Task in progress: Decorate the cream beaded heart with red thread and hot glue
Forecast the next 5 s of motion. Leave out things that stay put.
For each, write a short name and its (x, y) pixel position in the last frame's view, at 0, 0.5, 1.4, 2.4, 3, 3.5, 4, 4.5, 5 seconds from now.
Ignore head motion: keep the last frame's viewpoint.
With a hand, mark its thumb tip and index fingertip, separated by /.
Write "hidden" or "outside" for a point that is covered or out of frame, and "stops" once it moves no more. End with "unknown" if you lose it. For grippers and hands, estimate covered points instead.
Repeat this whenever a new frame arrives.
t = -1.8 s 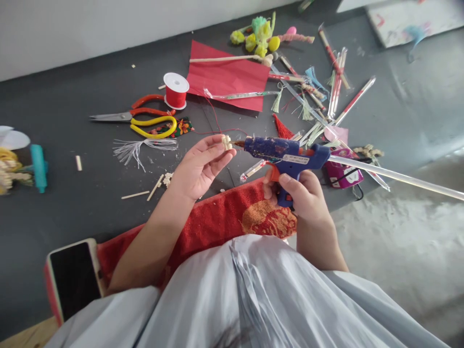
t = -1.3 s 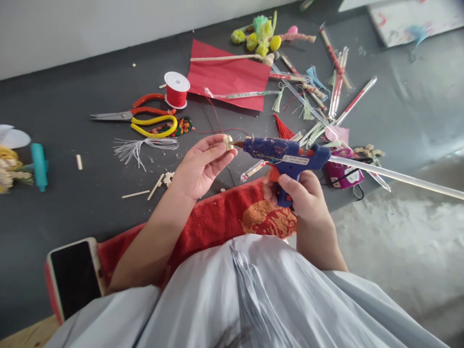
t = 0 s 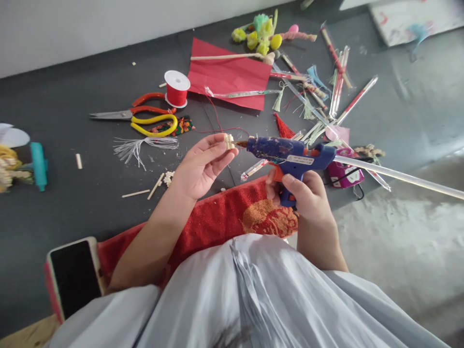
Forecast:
blue hot glue gun: (293, 158) (308, 133) (276, 143) stops
left hand: (226, 145)/(223, 139) (224, 141)/(221, 136) (228, 140)/(226, 135) (224, 145)/(222, 141) (227, 141)/(223, 141) (234, 147)/(222, 145) (237, 140)/(229, 143) (229, 146)/(226, 150) (232, 145)/(227, 150)
right hand: (279, 175)/(273, 192) (291, 149)/(295, 142) (250, 153)/(243, 155) (229, 149)/(231, 147) (231, 147)/(230, 148) (235, 144)/(235, 148) (230, 145)/(239, 147) (231, 150)/(239, 147) (230, 149)/(238, 148)

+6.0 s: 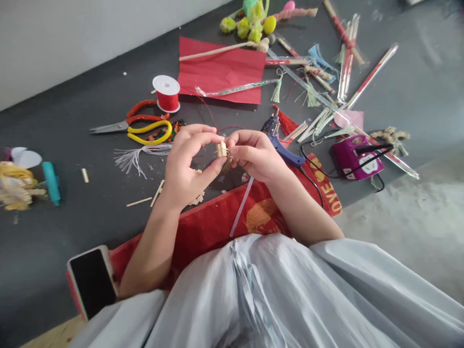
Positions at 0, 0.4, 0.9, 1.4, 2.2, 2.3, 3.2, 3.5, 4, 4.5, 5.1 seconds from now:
blue hot glue gun: (273, 138) (273, 138) (273, 138) (268, 145) (290, 138) (291, 137) (291, 157) stops
left hand: (223, 157)/(222, 142) (219, 158)/(224, 143) (219, 158)/(224, 145) (225, 157)/(219, 146) (216, 156)/(214, 141) stops
right hand: (222, 152)/(229, 152) (222, 155)/(221, 155) (220, 155)/(219, 152) (281, 156)/(287, 147) (285, 153)/(299, 146) (283, 151)/(297, 140) (303, 177)/(270, 178) (299, 178)/(272, 182) (300, 179)/(273, 186) (301, 179)/(278, 187) (302, 180)/(278, 186)

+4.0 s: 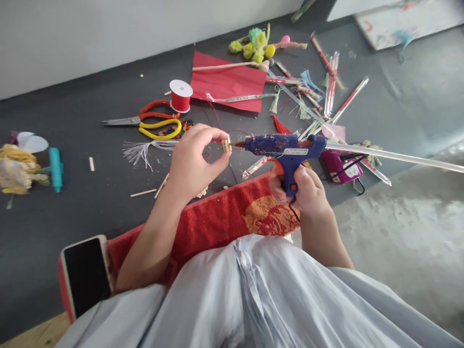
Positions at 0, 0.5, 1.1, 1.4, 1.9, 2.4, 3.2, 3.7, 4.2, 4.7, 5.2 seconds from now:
blue hot glue gun: (288, 151) (289, 152) (289, 151) (288, 152) (290, 152) (289, 153) (292, 153) (289, 153) (294, 151) (295, 151) (309, 141)
small cream bundle of wooden stick pieces: (226, 145) (226, 146) (226, 145) (226, 145) (226, 145) (227, 145) (227, 145) (226, 145) (227, 145) (227, 143) (220, 135)
left hand: (221, 152)/(228, 142) (222, 151)/(228, 142) (223, 151)/(229, 142) (223, 151)/(229, 142) (222, 151)/(229, 142) (223, 151)/(229, 142) (223, 151)/(229, 143) (223, 151)/(229, 143) (223, 151)/(230, 142) (226, 152)/(229, 139) (227, 144)/(217, 132)
right hand: (298, 168)/(274, 179) (299, 168)/(278, 180) (300, 168)/(278, 178) (298, 169)/(280, 184) (300, 169)/(277, 179) (299, 169)/(279, 181) (302, 170)/(280, 179) (299, 169)/(277, 179) (301, 169)/(278, 180) (302, 169)/(276, 179) (297, 155)/(297, 152)

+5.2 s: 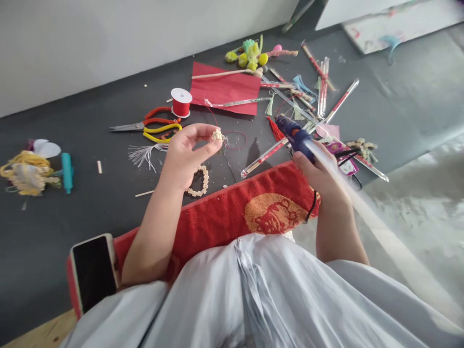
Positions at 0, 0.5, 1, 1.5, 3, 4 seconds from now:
blue hot glue gun: (299, 138) (271, 153) (290, 169) stops
small cream bundle of wooden stick pieces: (217, 135) (214, 133) (217, 134) (211, 135) (227, 140) (221, 146)
left hand: (224, 144)/(215, 133) (226, 144)/(214, 130) (222, 137)/(213, 132) (224, 142)/(210, 131) (216, 143)/(221, 144) (217, 141)/(213, 143)
right hand: (291, 153)/(292, 150) (276, 162)/(280, 149) (273, 157)/(269, 152) (214, 154)/(224, 143) (229, 145)/(232, 152) (217, 143)/(227, 153)

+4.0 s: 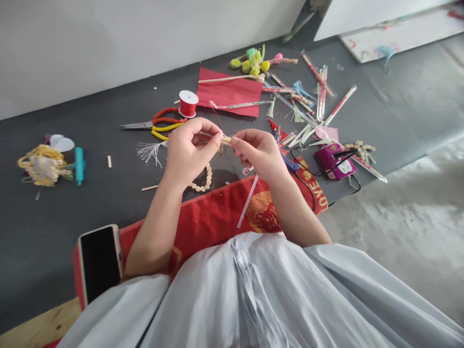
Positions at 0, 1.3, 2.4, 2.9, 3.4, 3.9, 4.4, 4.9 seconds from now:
small cream bundle of wooden stick pieces: (225, 140) (229, 140) (224, 140) (230, 142) (242, 149) (241, 144) (241, 140) (240, 136)
left hand: (222, 136)/(218, 137) (219, 146)/(220, 136) (227, 139)/(220, 139) (224, 148)/(226, 145) (235, 154)/(238, 152) (236, 148)/(239, 146) (245, 143)/(234, 141) (242, 137)/(232, 137)
right hand: (222, 137)/(231, 148) (225, 135)/(232, 142) (233, 138)/(226, 143) (239, 139)/(233, 144) (261, 139)/(244, 150) (249, 141)/(241, 145) (243, 135)/(240, 138) (242, 134)/(242, 134)

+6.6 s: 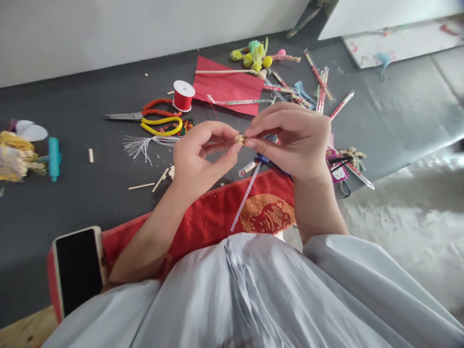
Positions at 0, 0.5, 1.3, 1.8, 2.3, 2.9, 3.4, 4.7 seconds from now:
small cream bundle of wooden stick pieces: (241, 139) (235, 134) (231, 135) (254, 144) (256, 135) (244, 134) (241, 135) (231, 137)
left hand: (247, 145)/(236, 138) (243, 135)/(230, 135) (240, 141)/(227, 133) (239, 157)/(256, 144) (240, 153)/(249, 137) (247, 148)/(237, 144) (244, 145)/(233, 140) (234, 142)/(228, 143)
right hand: (243, 141)/(242, 143) (232, 137)/(239, 134) (226, 140)/(236, 135) (252, 158)/(275, 164) (255, 142)/(282, 138) (244, 136)/(256, 127) (242, 137)/(254, 128) (228, 137)/(248, 134)

